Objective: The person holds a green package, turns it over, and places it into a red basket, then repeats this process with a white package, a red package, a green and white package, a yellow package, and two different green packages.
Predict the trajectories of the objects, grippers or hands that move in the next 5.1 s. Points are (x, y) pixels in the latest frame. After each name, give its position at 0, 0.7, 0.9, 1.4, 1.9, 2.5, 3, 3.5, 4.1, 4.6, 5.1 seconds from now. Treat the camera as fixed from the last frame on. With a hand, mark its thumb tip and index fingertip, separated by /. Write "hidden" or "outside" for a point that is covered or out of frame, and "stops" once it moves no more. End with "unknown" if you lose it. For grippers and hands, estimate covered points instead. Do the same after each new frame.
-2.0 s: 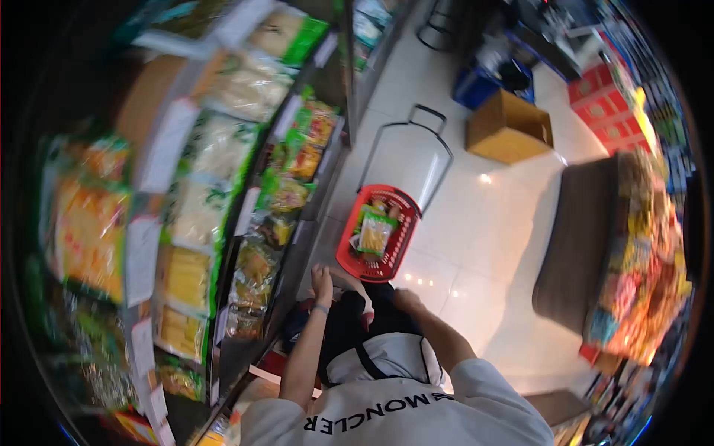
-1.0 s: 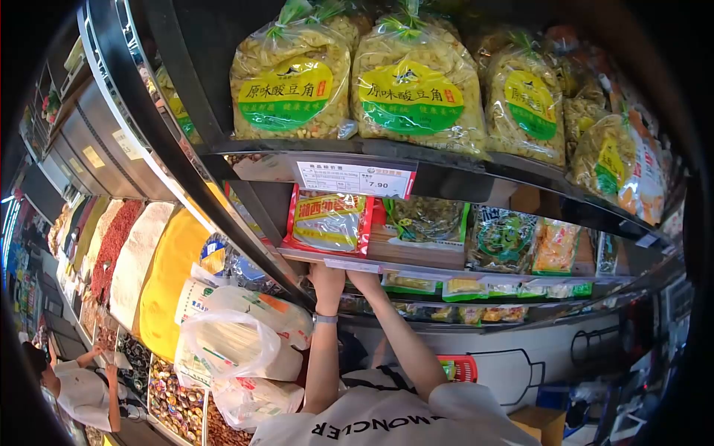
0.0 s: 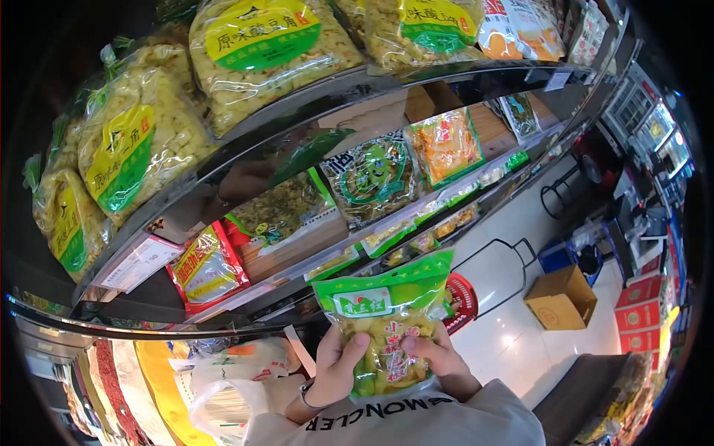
green pouch of pickled peppers: (385, 323) (361, 307) (361, 307) (377, 308) (395, 327) (390, 335) (391, 339) (392, 343) (438, 321) (408, 314) (413, 324)
left hand: (364, 337)/(365, 309) (373, 366)/(386, 297) (354, 366)/(368, 318) (368, 316)/(360, 292) (367, 312)/(367, 288) (358, 310)/(372, 301) (356, 316)/(374, 306) (361, 322)/(373, 311) (415, 357)/(404, 293) (391, 341)/(410, 322) (391, 360)/(420, 329)
right hand: (405, 341)/(388, 314) (404, 403)/(390, 339) (419, 343)/(435, 295) (410, 351)/(413, 314) (433, 365)/(401, 328) (441, 369)/(396, 332) (440, 374)/(395, 338) (442, 375)/(397, 339) (432, 375)/(437, 319) (457, 339)/(484, 298) (439, 369)/(439, 323)

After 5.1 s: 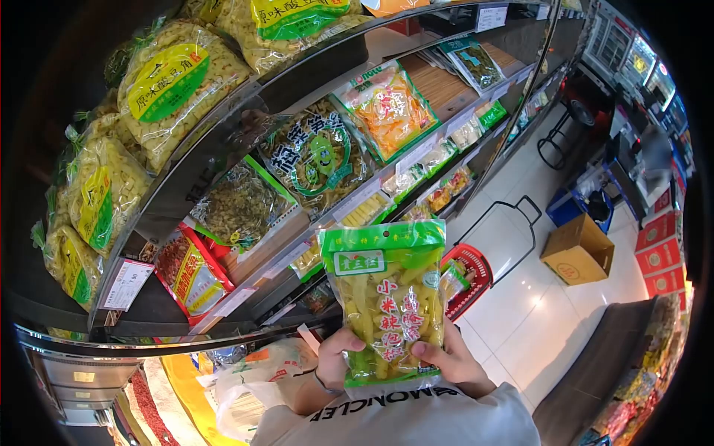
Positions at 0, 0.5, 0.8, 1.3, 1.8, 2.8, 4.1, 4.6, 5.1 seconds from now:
green pouch of pickled peppers: (387, 303) (421, 287) (413, 296) (410, 311) (446, 302) (458, 274) hidden hidden hidden
green pouch of dark preserved vegetables: (317, 158) (317, 158) (317, 158) (317, 158) (317, 158) (317, 158) (385, 209) (451, 283) (463, 301)
left hand: (358, 342)/(391, 308) (421, 339)/(395, 270) (390, 331)/(422, 285) (364, 341)/(415, 301) (432, 303)/(421, 273) (431, 284)/(435, 279) (362, 240)/(365, 222) (399, 316)/(410, 289) (439, 317)/(433, 276)
right hand: (411, 347)/(411, 299) (410, 352)/(413, 308) (414, 377)/(412, 323) (423, 359)/(425, 309) (456, 343)/(453, 316) (453, 296)/(454, 294) (437, 230)/(450, 184) (510, 311)/(474, 279) (504, 333)/(484, 273)

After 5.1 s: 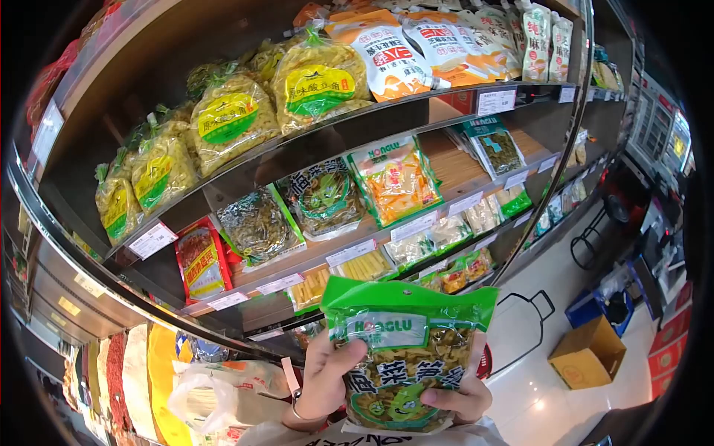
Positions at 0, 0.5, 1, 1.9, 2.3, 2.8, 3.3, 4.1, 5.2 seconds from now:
green pouch of dark preserved vegetables: (404, 357) (407, 348) (428, 308) (396, 308) (381, 318) (365, 324) (418, 353) (451, 384) (443, 335)
left hand: (353, 345)/(366, 316) (359, 323)/(374, 303) (397, 321)/(404, 304) (396, 362)/(417, 320) (367, 362)/(409, 291) (343, 387)/(362, 337) (377, 337)/(398, 330) (451, 378)/(452, 368) (390, 244)/(392, 220)
right hand: (427, 394)/(432, 338) (435, 357)/(410, 323) (471, 300)/(445, 285) (445, 346)/(428, 314) (417, 364)/(432, 301) (405, 385)/(400, 335) (458, 375)/(437, 361) (467, 384)/(464, 382) (463, 231)/(464, 219)

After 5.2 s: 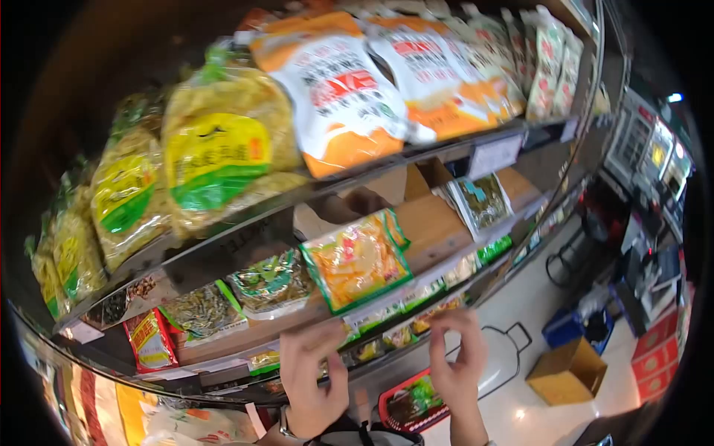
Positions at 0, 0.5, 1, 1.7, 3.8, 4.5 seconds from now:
green and white pouch of orange bamboo shoots: (357, 260) (359, 268) (368, 356) (352, 415) (361, 403) (397, 412)
left hand: (339, 356)/(339, 332) (339, 274)/(324, 261) (315, 399)/(320, 363) outside/(310, 426) outside/(327, 440) outside/(333, 426)
right hand: (434, 330)/(437, 319) (359, 252)/(380, 236) (371, 395)/(372, 353) outside/(353, 419) outside outside/(401, 428)

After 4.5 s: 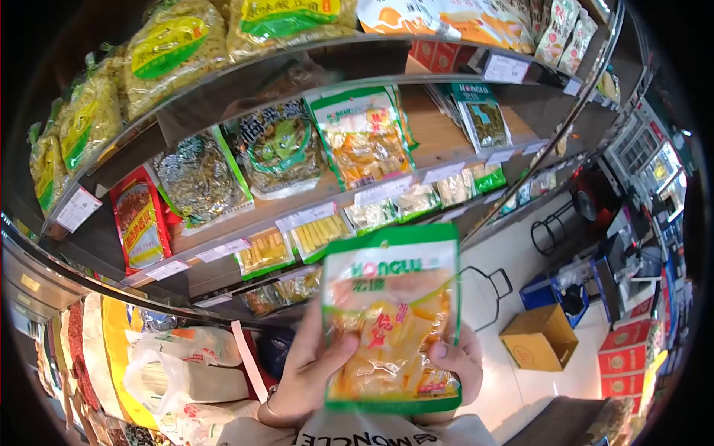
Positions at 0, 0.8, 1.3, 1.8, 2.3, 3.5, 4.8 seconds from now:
green and white pouch of orange bamboo shoots: (392, 318) (390, 313) (382, 321) (398, 334) (398, 334) hidden hidden
light green pouch of white bamboo shoots: (371, 215) (371, 215) (371, 215) (371, 215) (371, 215) hidden (386, 223)
left hand: (350, 338)/(347, 292) (307, 316)/(373, 283) (406, 328)/(405, 317) (394, 337)/(389, 323) (355, 306)/(361, 303) (366, 208)/(361, 200) (381, 293)/(371, 231)
right hand: (440, 351)/(420, 291) (426, 371)/(451, 305) (430, 355)/(447, 329) (406, 363)/(416, 363) (403, 342)/(407, 342) (385, 213)/(383, 204) (427, 284)/(402, 241)

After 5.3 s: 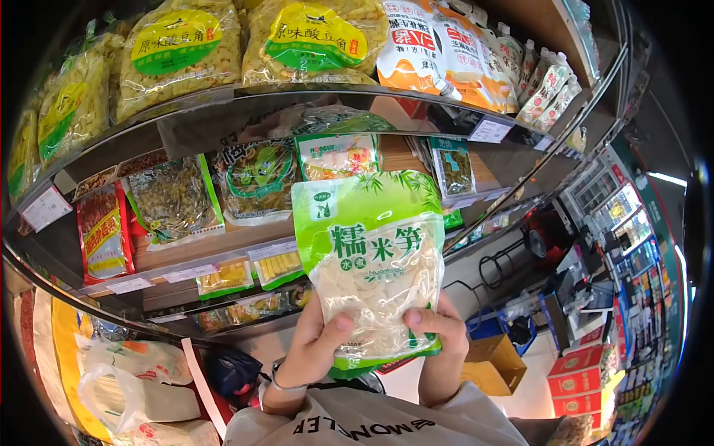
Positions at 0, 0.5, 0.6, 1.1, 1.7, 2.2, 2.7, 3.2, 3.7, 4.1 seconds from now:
light green pouch of white bamboo shoots: (371, 268) (381, 267) (385, 264) (392, 263) (335, 255) (361, 264) (380, 262) (351, 258) (365, 262) (364, 270)
left hand: (348, 317)/(345, 271) (360, 303)/(344, 260) (359, 300)/(331, 255) (365, 324)/(336, 259) (313, 271)/(327, 259) (314, 266)/(344, 260) (339, 276)/(360, 268) (389, 319)/(360, 260) (341, 281)/(350, 268) (319, 275)/(349, 270)
right hand: (415, 313)/(391, 278) (423, 290)/(400, 255) (424, 288)/(404, 253) (371, 313)/(376, 273) (376, 288)/(385, 259) (392, 301)/(380, 271) (410, 304)/(398, 276) (377, 306)/(381, 274) (390, 302)/(380, 281) (388, 310)/(378, 282)

